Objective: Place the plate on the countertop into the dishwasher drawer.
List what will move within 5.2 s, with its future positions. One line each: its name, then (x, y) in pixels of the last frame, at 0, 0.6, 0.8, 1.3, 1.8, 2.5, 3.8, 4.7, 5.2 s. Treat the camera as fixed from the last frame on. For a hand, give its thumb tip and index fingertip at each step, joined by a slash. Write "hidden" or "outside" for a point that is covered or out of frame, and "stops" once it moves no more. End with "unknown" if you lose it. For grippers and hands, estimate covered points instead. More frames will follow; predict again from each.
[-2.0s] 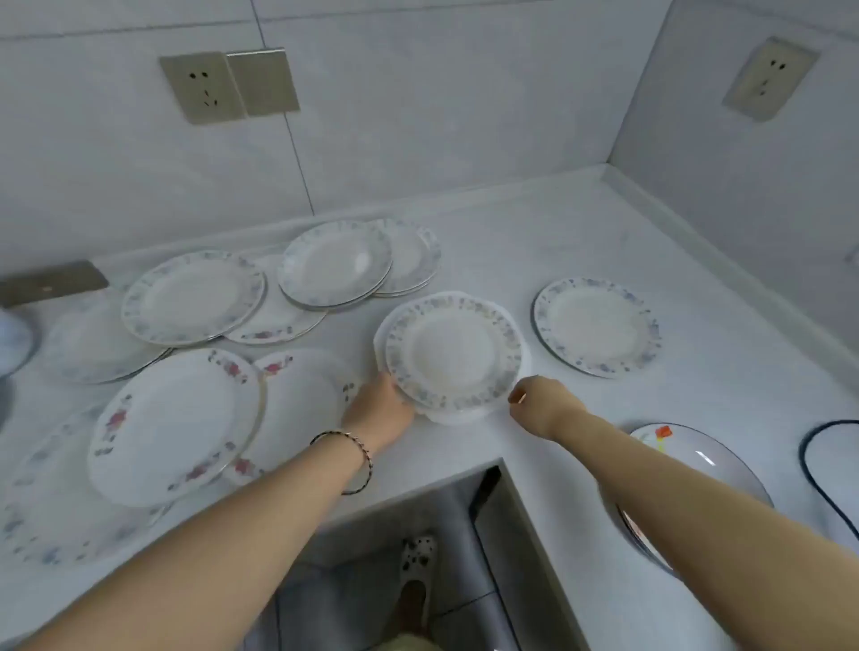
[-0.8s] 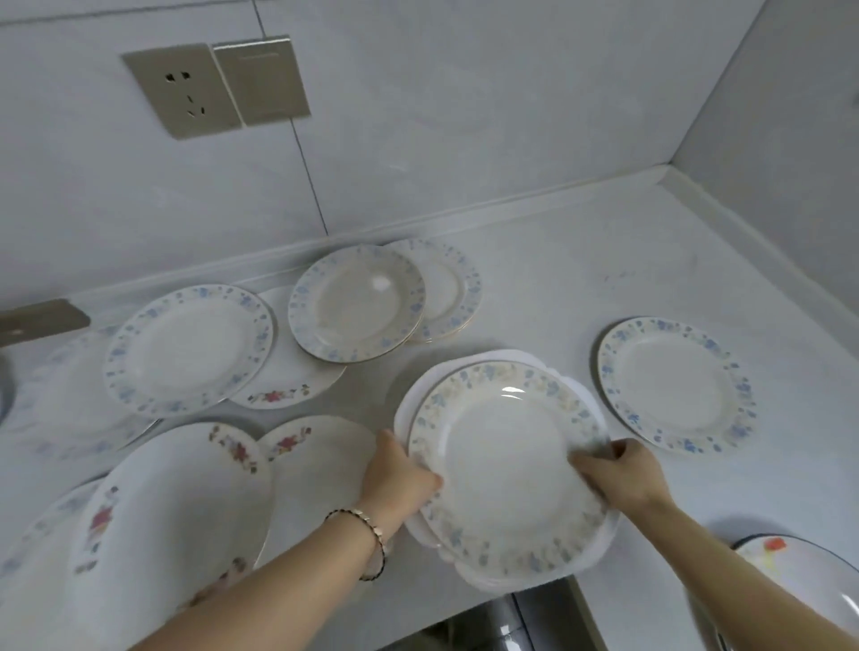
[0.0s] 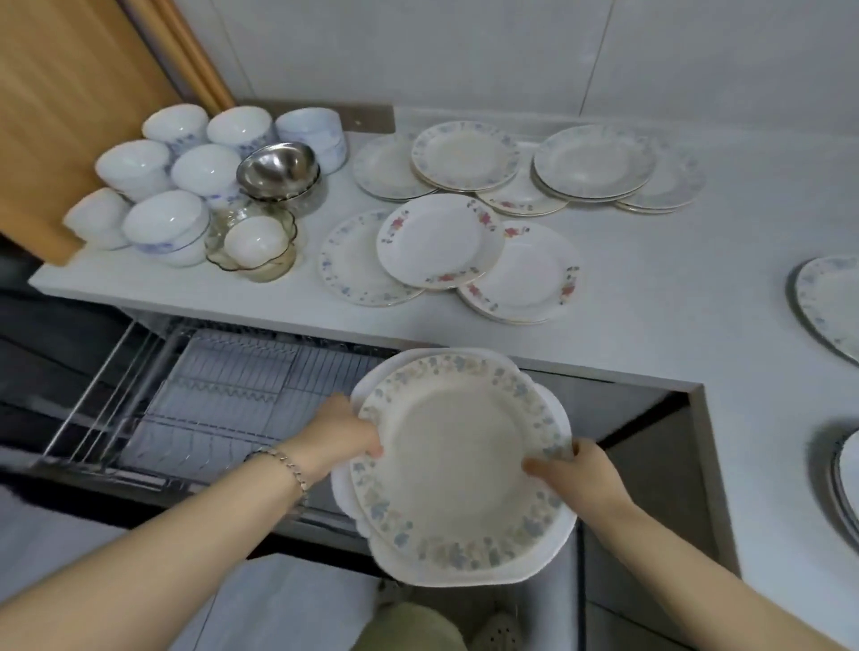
stack of floral and scalloped white plates: (459, 464) (306, 423) (329, 413) (360, 403) (362, 399) (340, 441) stops
white plate with pink flowers: (440, 240) (440, 240) (440, 240) (440, 240) (440, 240) (440, 240) (313, 347) (355, 401) (357, 395)
left hand: (381, 450)/(376, 419) (261, 412)/(268, 393) (286, 403)/(291, 385) (328, 388)/(324, 375) (316, 397)/(319, 394) (317, 341)/(325, 341) (264, 389)/(282, 359) (312, 401)/(317, 398) (313, 393)/(324, 386)
right hand: (518, 466)/(540, 458) (347, 435)/(354, 445) (359, 430)/(370, 436) (392, 421)/(411, 420) (386, 428)/(396, 424) (366, 375)/(368, 374) (371, 369)/(371, 353) (381, 429)/(393, 429) (386, 427)/(395, 421)

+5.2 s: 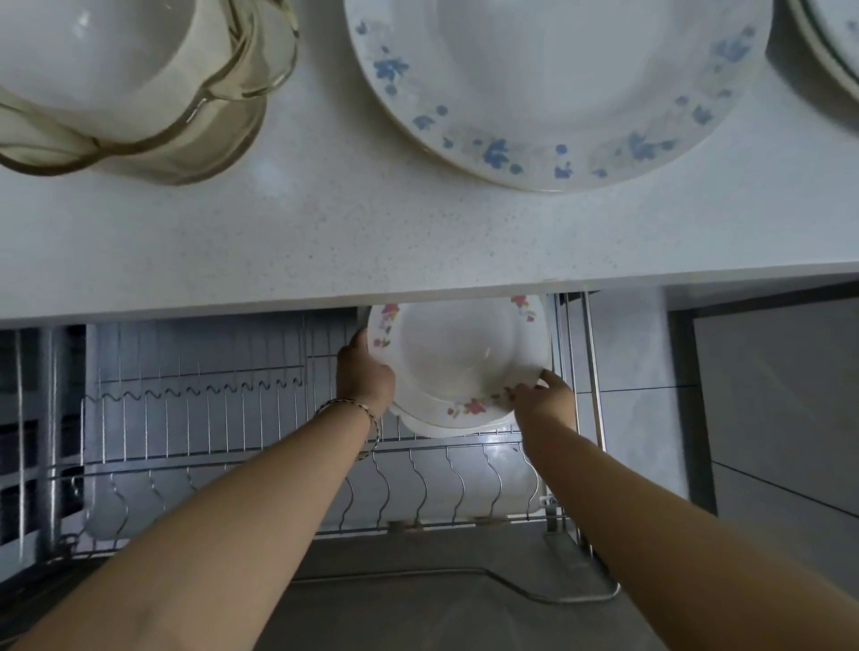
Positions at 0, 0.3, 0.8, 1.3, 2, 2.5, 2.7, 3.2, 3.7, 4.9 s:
white plate with pink flowers: (459, 353) (459, 350) (485, 372) (485, 372) (485, 372) (485, 372) hidden hidden hidden hidden
white plate with blue flowers: (557, 60) (557, 60) (557, 60) (562, 48) (490, 564) (453, 385) (459, 361) (458, 350) (469, 359) (469, 359)
stacked white plates with pink flowers: (832, 34) (832, 34) (832, 34) (832, 34) (832, 34) (832, 34) (832, 34) (832, 34) (832, 34) (745, 190)
left hand: (373, 364)/(381, 342) (378, 370)/(388, 337) (442, 92)/(431, 97) (419, 164)/(403, 118) outside/(369, 582) (374, 428)/(376, 405) (374, 385)/(376, 370) (377, 385)/(388, 346) (484, 384)/(501, 371) (714, 245)/(717, 165)
right hand: (524, 391)/(523, 370) (515, 394)/(515, 388) (764, 73)/(722, 71) (719, 115)/(700, 86) (639, 627)/(625, 578) (529, 431)/(535, 407) (526, 406)/(528, 388) (532, 384)/(544, 366) (593, 400)/(581, 376) outside

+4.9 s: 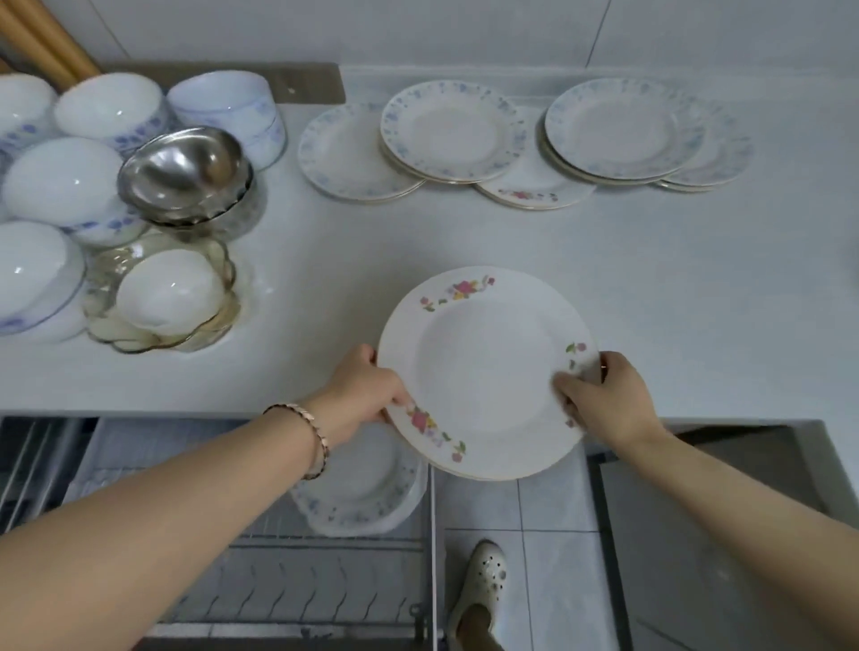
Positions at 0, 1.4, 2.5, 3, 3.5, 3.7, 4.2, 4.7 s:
stacked white plates with pink flowers: (489, 372) (357, 465) (369, 494) stops
white plate with blue flowers: hidden hidden outside outside outside outside outside (777, 449)
left hand: (404, 400)/(399, 368) (288, 463)/(291, 431) (491, 475)/(500, 497) outside outside outside outside (671, 514)/(677, 475)
right hand: (562, 381)/(567, 389) (395, 496)/(403, 498) (605, 534)/(597, 516) outside outside outside outside outside/(837, 445)

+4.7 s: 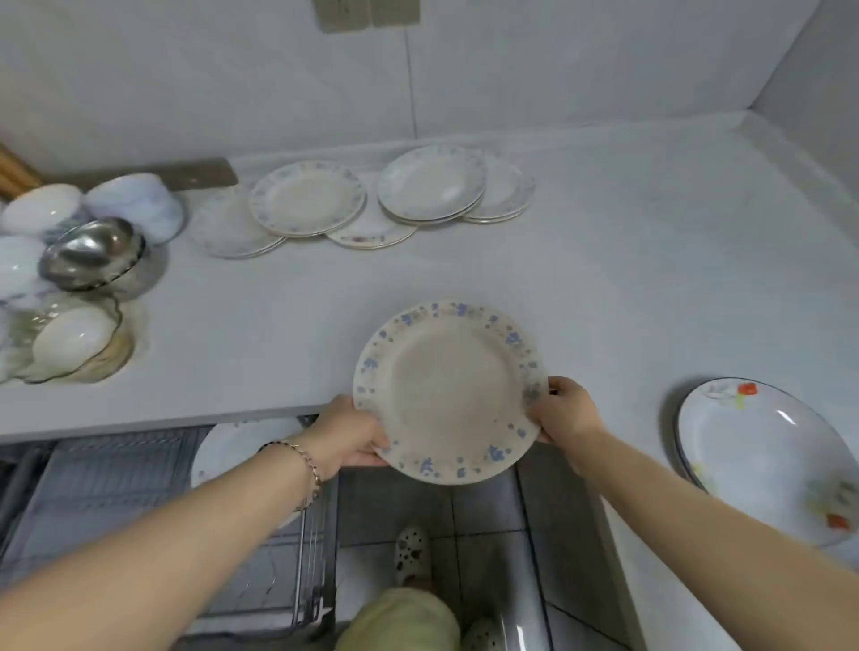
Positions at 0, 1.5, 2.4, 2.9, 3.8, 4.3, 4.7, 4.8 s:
white plate with blue flowers: (450, 392) (255, 473) (260, 492) stops
stacked deep plates with pale blue flowers: (431, 184) (431, 184) (431, 184) (431, 184) (436, 185) (429, 178) (379, 271) (363, 311)
left hand: (386, 446)/(394, 419) (195, 489)/(206, 462) (276, 396)/(294, 395) (379, 285)/(385, 281) (401, 198)/(398, 210) (380, 197)/(382, 196) (316, 295)/(319, 290) (294, 337)/(298, 331)
right hand: (530, 405)/(524, 390) (276, 501)/(302, 481) (355, 413)/(366, 408) (506, 288)/(500, 293) (473, 166)/(486, 183) (476, 159)/(477, 177) (443, 250)/(445, 263) (431, 290)/(432, 304)

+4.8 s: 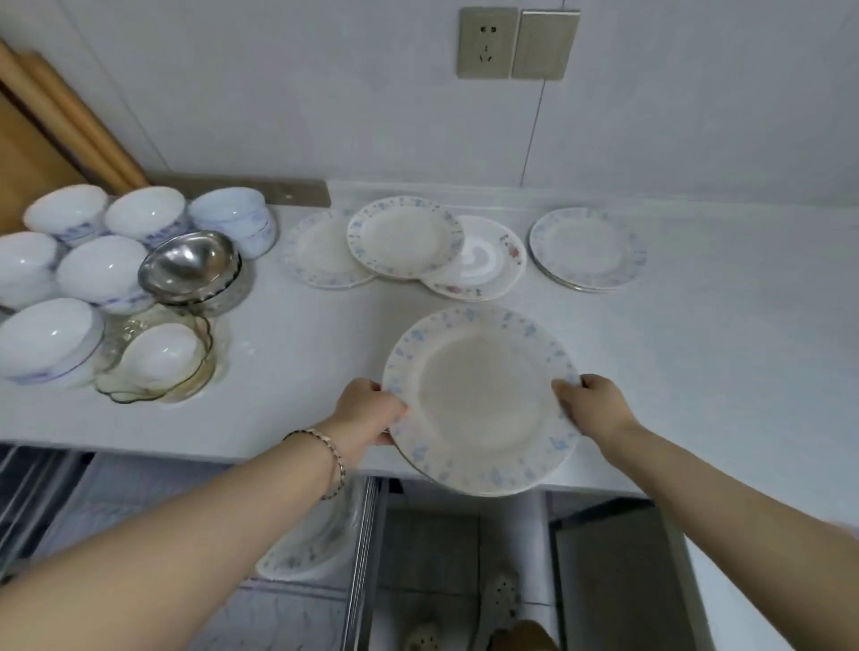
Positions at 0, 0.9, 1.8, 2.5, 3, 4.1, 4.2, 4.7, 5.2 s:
stacked deep plates with pale blue flowers: (482, 399) (255, 614) (286, 512) (283, 496) stops
dark-rimmed plates with orange flowers: outside outside outside outside outside (805, 602) (779, 571) (499, 546) (279, 560)
left hand: (403, 413)/(407, 407) (163, 633)/(177, 616) (241, 486)/(246, 471) (277, 526)/(288, 525) (594, 546)/(609, 573) (794, 568)/(803, 547) (766, 562)/(769, 532) outside/(432, 605) (165, 633)/(181, 594)
right hand: (555, 383)/(557, 402) (333, 599)/(334, 601) (333, 545)/(325, 549) (342, 561)/(333, 570) (752, 646)/(728, 644) outside outside outside (293, 611)/(299, 594)

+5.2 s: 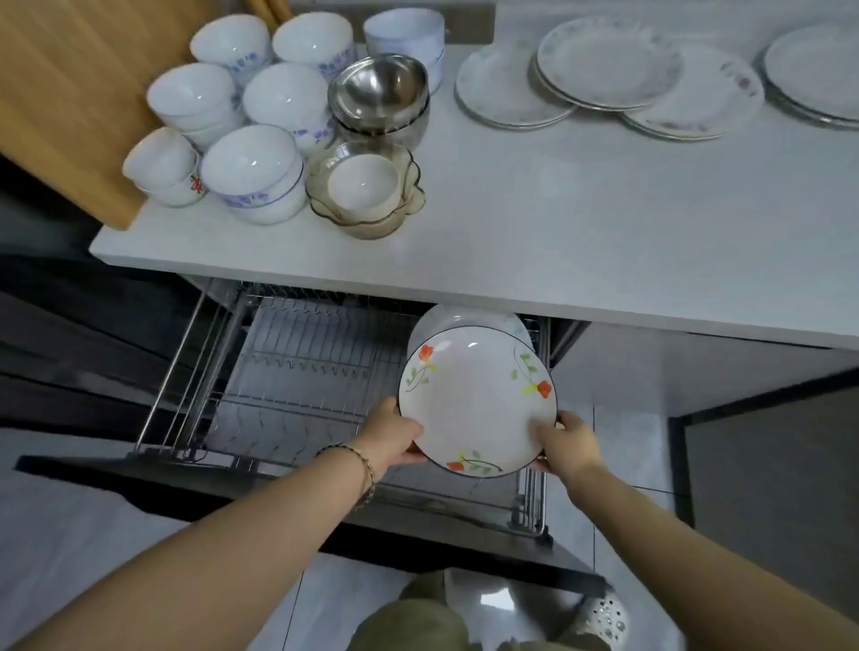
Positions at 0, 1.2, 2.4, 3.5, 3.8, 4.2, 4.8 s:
dark-rimmed plates with orange flowers: (476, 401) (469, 360) (484, 356) stops
stacked white plates with blue flowers: (609, 63) (609, 63) (609, 63) (684, 68) (770, 145) (717, 313) (397, 488)
left hand: (419, 435)/(421, 408) (428, 372)/(430, 365) (678, 128)/(706, 123) (611, 89)/(623, 85) (701, 173)/(693, 169) (643, 349)/(626, 336) (305, 528)/(315, 497)
right hand: (538, 429)/(531, 420) (519, 407)/(523, 399) (845, 135)/(819, 154) (750, 74)/(756, 77) outside (815, 290)/(788, 293) (488, 471)/(489, 488)

